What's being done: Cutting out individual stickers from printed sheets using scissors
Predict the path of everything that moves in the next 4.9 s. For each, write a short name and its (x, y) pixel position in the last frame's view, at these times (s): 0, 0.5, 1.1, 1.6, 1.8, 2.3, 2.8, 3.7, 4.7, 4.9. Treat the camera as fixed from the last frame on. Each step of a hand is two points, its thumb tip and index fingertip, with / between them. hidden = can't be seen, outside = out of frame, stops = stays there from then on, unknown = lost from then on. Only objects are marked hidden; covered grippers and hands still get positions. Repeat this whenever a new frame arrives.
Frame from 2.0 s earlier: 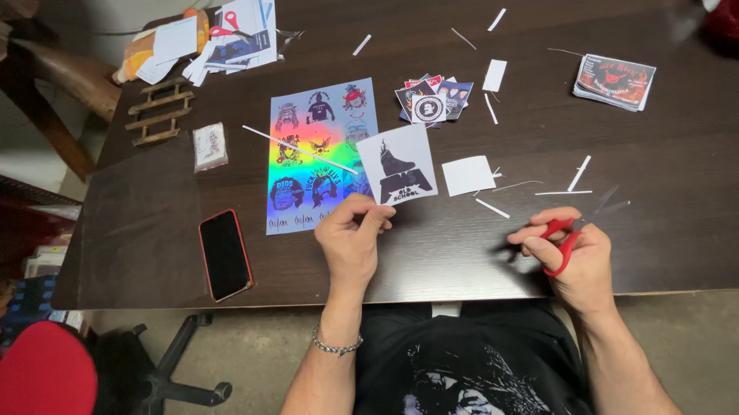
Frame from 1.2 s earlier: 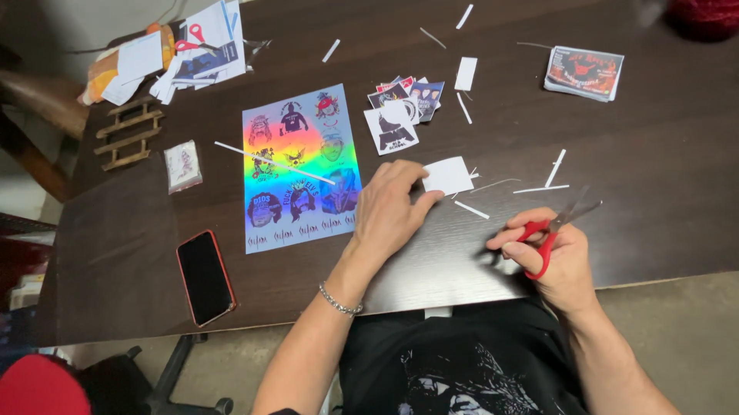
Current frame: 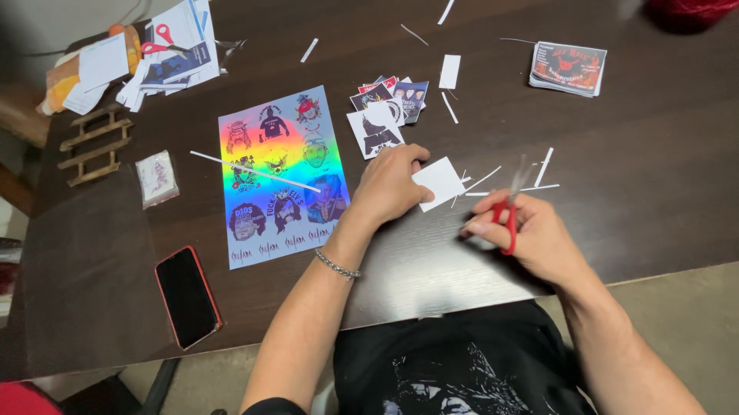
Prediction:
red-handled scissors: (510, 205) (532, 202) (505, 217) (509, 204) (510, 212) (541, 198) (502, 225) (550, 255) (653, 227) (652, 225)
white 'Cruzada' sticker: (438, 183) (439, 221) (445, 222) (443, 231) (442, 230) (430, 226) (441, 251) (366, 124) stops
left hand: (429, 201)/(424, 159) (405, 222)/(424, 226) (444, 245)/(442, 252) (410, 229)/(412, 235) (411, 233)/(414, 236) (404, 238)/(407, 241) (419, 258)/(419, 270) (450, 227)/(452, 230) (493, 34)/(439, 17) (498, 27)/(449, 17)
right hand: (470, 233)/(470, 212) (484, 226)/(489, 205) (459, 239)/(470, 214) (466, 235)/(475, 212) (465, 238)/(475, 217) (496, 212)/(502, 201) (465, 254)/(466, 239) (511, 282)/(509, 268) (598, 237)/(597, 223) (599, 232)/(595, 220)

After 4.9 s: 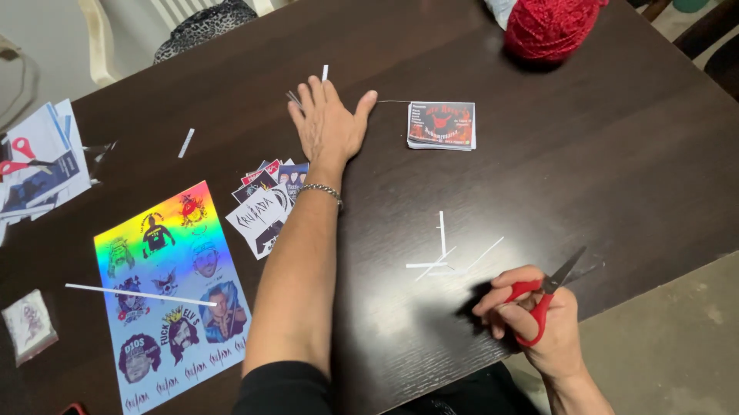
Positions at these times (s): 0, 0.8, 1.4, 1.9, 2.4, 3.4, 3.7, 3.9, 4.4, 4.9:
red-handled scissors: (546, 288) (484, 268) (573, 232) (594, 235) (585, 234) hidden hidden (596, 237) (610, 231) (617, 224)
long white paper strip: (141, 295) (141, 295) (141, 295) (141, 295) (141, 295) (147, 297) (137, 290) (137, 271) (377, 237) (433, 188)
white rectangular paper scrap: (326, 153) (326, 153) (326, 153) (383, 276) (349, 346) stops
left hand: (372, 92)/(325, 84) (390, 233)/(367, 190) (403, 336)/(376, 288) (369, 276)/(373, 240) (407, 324)/(356, 254) (59, 305)/(78, 282) (67, 313)/(79, 287) (63, 320)/(79, 302) (306, 292)/(319, 278) (470, 283)/(434, 203)
right hand: (500, 303)/(496, 287) (458, 305)/(457, 280) (537, 249)/(532, 240) (558, 245)/(548, 238) (547, 242)/(542, 238) unknown

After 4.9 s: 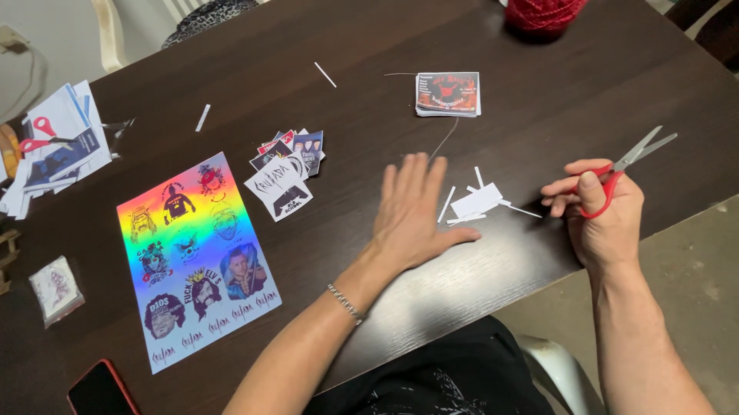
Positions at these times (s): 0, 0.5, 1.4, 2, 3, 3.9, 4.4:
red-handled scissors: (613, 171) (632, 176) (609, 173) (526, 204) (306, 133) (298, 152) (299, 149)
white 'Old School' sticker: (289, 201) (289, 201) (289, 201) (289, 201) (295, 173) hidden hidden
white 'Cruzada' sticker: (275, 179) (275, 179) (275, 179) (275, 179) (282, 149) (259, 167) (271, 162)
stack of cut stickers: (289, 157) (289, 157) (289, 157) (289, 157) (287, 149) (262, 169) (272, 163)
long white paper strip: (445, 138) (529, 182) (351, 146) (169, 108) stops
white rectangular paper scrap: (476, 202) (505, 214) (407, 122) (360, 78) stops
bunch of thin paper trimmings: (472, 207) (511, 215) (410, 128) (367, 90) stops
left hand: (478, 235)/(442, 163) (511, 243)/(527, 220) (373, 75)/(384, 57) (288, 244)/(224, 191) (283, 173)/(235, 140) (265, 173)/(225, 160) (268, 164)/(246, 159)
right hand: (583, 170)/(569, 171) (603, 174)/(582, 175) (576, 179)/(563, 179) (493, 210)/(509, 185) (288, 163)/(296, 107) (267, 171)/(284, 126) (283, 176)/(289, 115)

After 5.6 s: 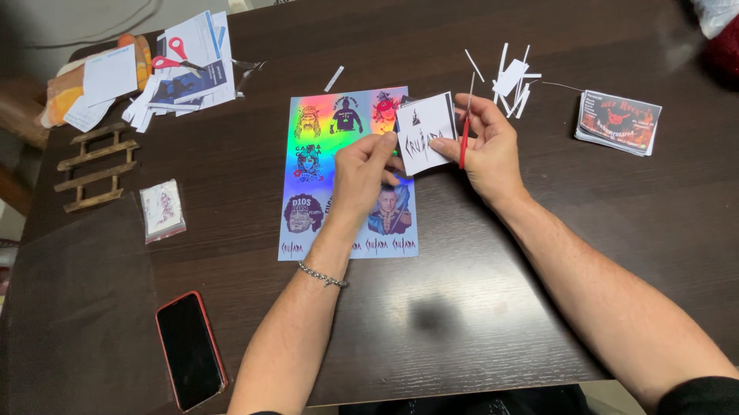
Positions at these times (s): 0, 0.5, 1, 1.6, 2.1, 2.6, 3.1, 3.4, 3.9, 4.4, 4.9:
red-handled scissors: (466, 124) (472, 121) (457, 129) (467, 123) (459, 131) (475, 114) (470, 117) (464, 129) (470, 123) (475, 111) (463, 120)
stack of cut stickers: (426, 135) (426, 131) (413, 152) (413, 140) (414, 155) (425, 136) (425, 143) (429, 162) (428, 153) (430, 153) (413, 130)
dark 'Tehuelche Argentino' sticker: hidden (366, 105) (415, 152) (414, 142) (413, 156) (423, 137) (422, 143) (428, 162) (427, 154) (428, 153) (411, 131)
left hand: (392, 133)/(400, 144) (335, 124)/(347, 125) (388, 143)/(386, 139) (404, 138)/(402, 135) (408, 162)/(398, 138) (407, 143)/(401, 137) (406, 149)/(406, 148) (420, 169)/(416, 149) (412, 162)/(402, 147) (417, 162)/(406, 137) (401, 140)/(384, 127)
right hand: (432, 144)/(458, 97) (437, 139)/(465, 95) (426, 152)/(448, 101) (432, 146)/(457, 98) (433, 159)/(447, 108) (437, 141)/(450, 98) (440, 143)/(434, 112) (442, 158)/(430, 134) (443, 154)/(432, 113) (447, 137)/(447, 107) (428, 144)/(439, 114)

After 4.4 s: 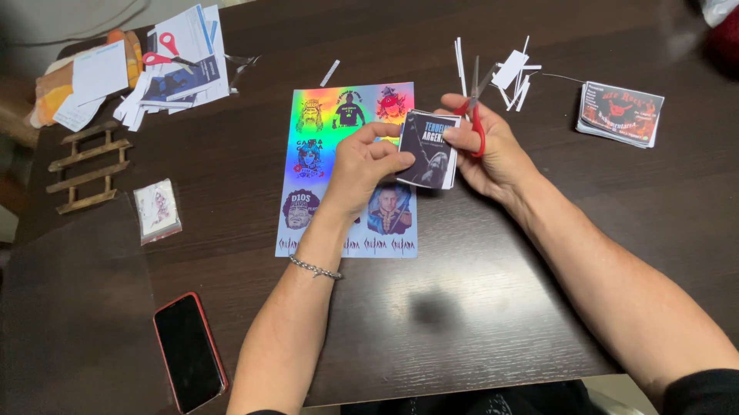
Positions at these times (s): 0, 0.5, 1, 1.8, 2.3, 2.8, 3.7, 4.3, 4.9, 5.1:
red-handled scissors: (473, 106) (462, 116) (454, 119) (472, 110) (479, 107) (473, 107) (479, 109) (497, 105) (491, 106) (484, 105)
stack of cut stickers: (428, 150) (410, 127) (401, 141) (421, 152) (412, 150) (239, 116) (227, 187) stops
dark 'Tehuelche Argentino' sticker: (426, 150) (408, 128) (400, 142) (417, 153) (409, 149) (235, 118) (225, 179) stops
holographic sticker sheet: (349, 169) (349, 169) (349, 169) (349, 169) (349, 169) (349, 169) (367, 180) (333, 102) (371, 79) (372, 81)
left hand: (415, 159)/(403, 133) (398, 137)/(381, 124) (385, 131)/(374, 115) (420, 165)/(402, 130) (412, 159)/(393, 126) (229, 117)/(183, 108) (328, 225)/(281, 177) (307, 178)/(291, 159) (346, 160)/(335, 144) (343, 157)/(337, 147)
right hand: (446, 133)/(444, 102) (427, 141)/(437, 109) (420, 154)/(428, 114) (436, 130)/(454, 99) (446, 121)/(453, 98) (444, 121)/(444, 104) (451, 118)/(447, 106) (456, 126)/(472, 86) (451, 122)/(487, 78) (447, 127)/(478, 83)

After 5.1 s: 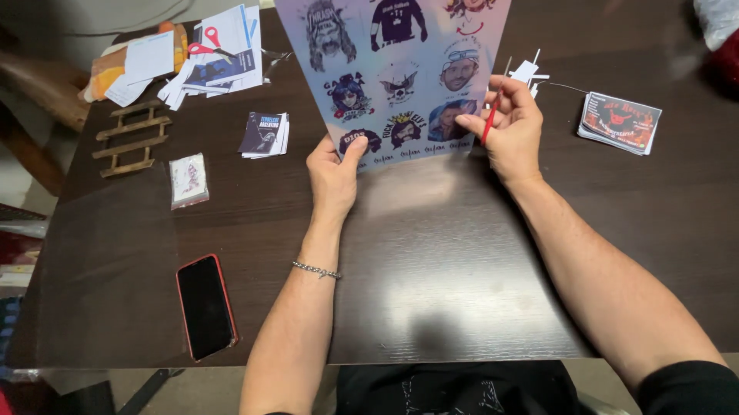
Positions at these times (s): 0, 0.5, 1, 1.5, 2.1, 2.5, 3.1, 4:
red-handled scissors: (495, 101) (489, 107) (488, 107) (528, 87) (538, 84) stops
holographic sticker sheet: (396, 75) (386, 75) (352, 64) (362, 89) (368, 92) stops
left hand: (365, 137)/(360, 130) (358, 136)/(354, 138) (346, 133)/(343, 132) (334, 136)/(330, 124) (335, 143)/(324, 127) (337, 146)/(320, 121) (335, 145)/(322, 128) (334, 144)/(325, 132)
right hand: (461, 120)/(491, 82) (459, 128)/(483, 89) (453, 128)/(478, 89) (485, 101)/(515, 75) (495, 96)/(523, 73) stops

